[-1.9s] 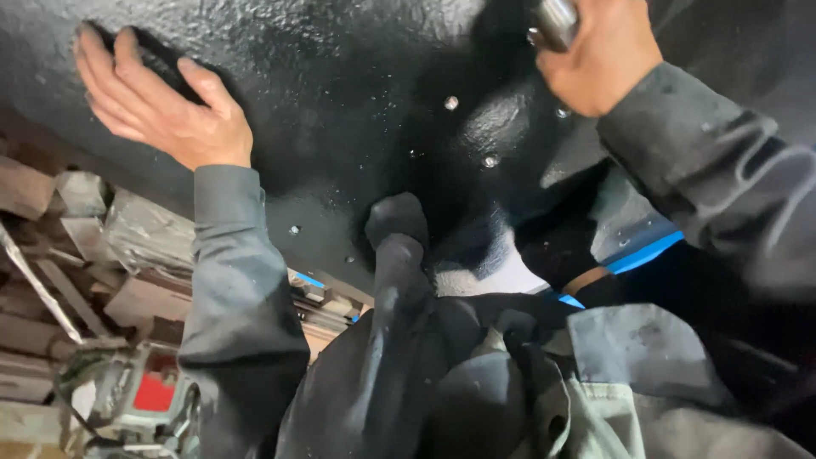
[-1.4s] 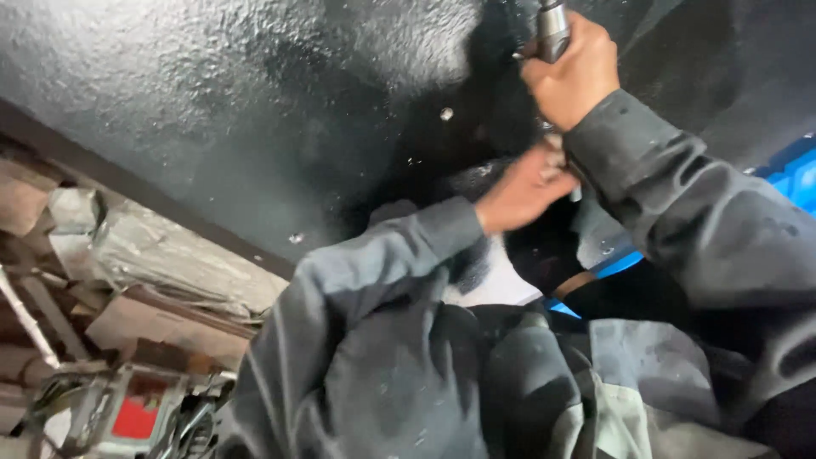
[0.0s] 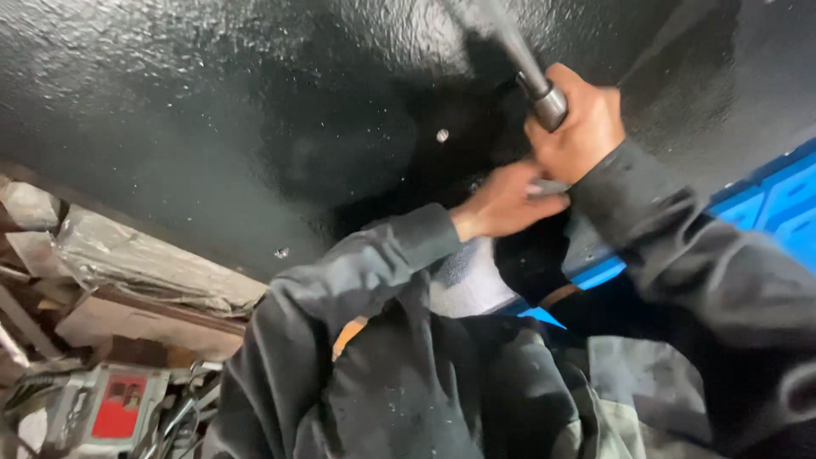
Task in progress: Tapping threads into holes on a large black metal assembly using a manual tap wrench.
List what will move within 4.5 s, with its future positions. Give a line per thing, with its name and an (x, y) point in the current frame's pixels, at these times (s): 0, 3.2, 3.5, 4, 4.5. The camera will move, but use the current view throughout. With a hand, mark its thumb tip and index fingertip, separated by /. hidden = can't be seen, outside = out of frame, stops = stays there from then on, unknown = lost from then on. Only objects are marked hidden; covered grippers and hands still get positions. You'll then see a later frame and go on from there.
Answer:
steel tap wrench with tap: (551, 112) (488, 148) (487, 143) (497, 140) (505, 138)
left hand: (553, 201)/(562, 172) (513, 115)/(522, 103) (535, 149)/(514, 107) (535, 134)/(556, 118) (533, 139)/(545, 131)
right hand: (530, 122)/(539, 108) (489, 192)/(483, 202) (466, 206)/(456, 205) (588, 183)/(583, 174) (548, 171)/(569, 163)

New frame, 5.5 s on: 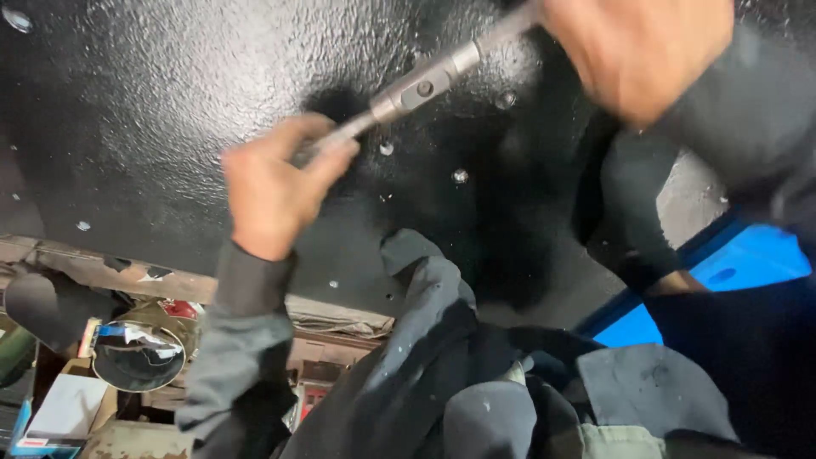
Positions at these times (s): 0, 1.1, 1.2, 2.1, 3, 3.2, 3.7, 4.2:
steel tap wrench with tap: (425, 87) (434, 177) (436, 164) (436, 129) (377, 123) (364, 139) (329, 157) (388, 180)
left hand: (348, 151)/(324, 120) (414, 281)/(416, 276) (394, 238)/(388, 231) (442, 281)/(433, 280) (207, 140)/(190, 92) (210, 106)/(199, 71) (255, 79)/(181, 26) (389, 217)/(351, 161)
right hand: (560, 73)/(557, 22) (586, 218)/(577, 184) (585, 225)/(573, 195) (580, 192)/(571, 172) (471, 109)/(507, 109) (444, 180)/(476, 158) (364, 203)/(374, 208) (404, 214)/(415, 196)

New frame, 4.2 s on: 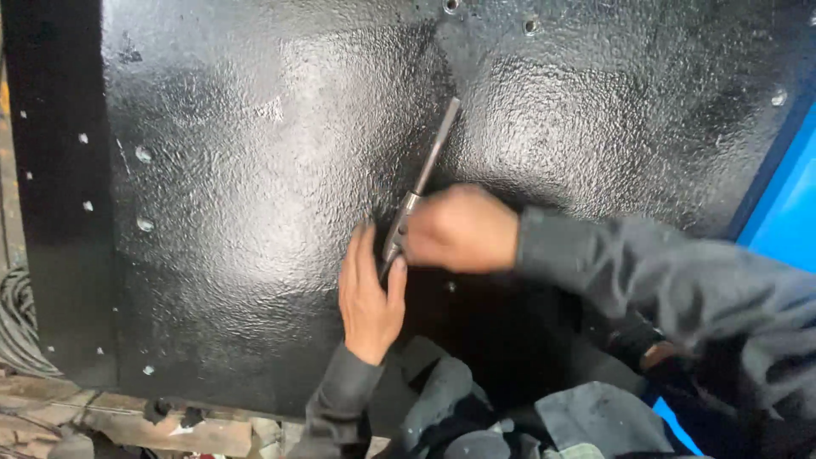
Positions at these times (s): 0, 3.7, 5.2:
steel tap wrench with tap: (400, 232) (410, 217) (422, 208)
left hand: (405, 257)/(375, 223) (368, 265)/(354, 266) (354, 123)/(347, 137)

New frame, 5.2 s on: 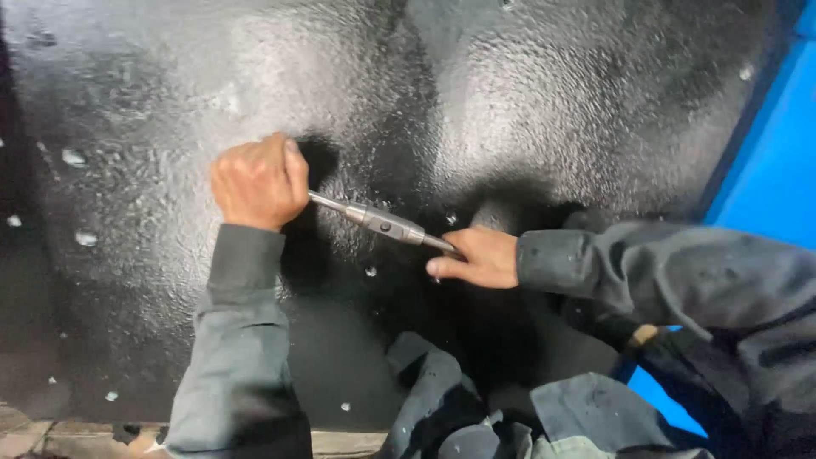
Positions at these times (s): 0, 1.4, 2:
steel tap wrench with tap: (385, 226) (345, 188) (304, 148)
left hand: (289, 143)/(284, 160) (347, 339)/(359, 332) (208, 281)/(181, 285)
right hand: (434, 268)/(458, 262) (429, 281)/(424, 262) (342, 259)/(338, 224)

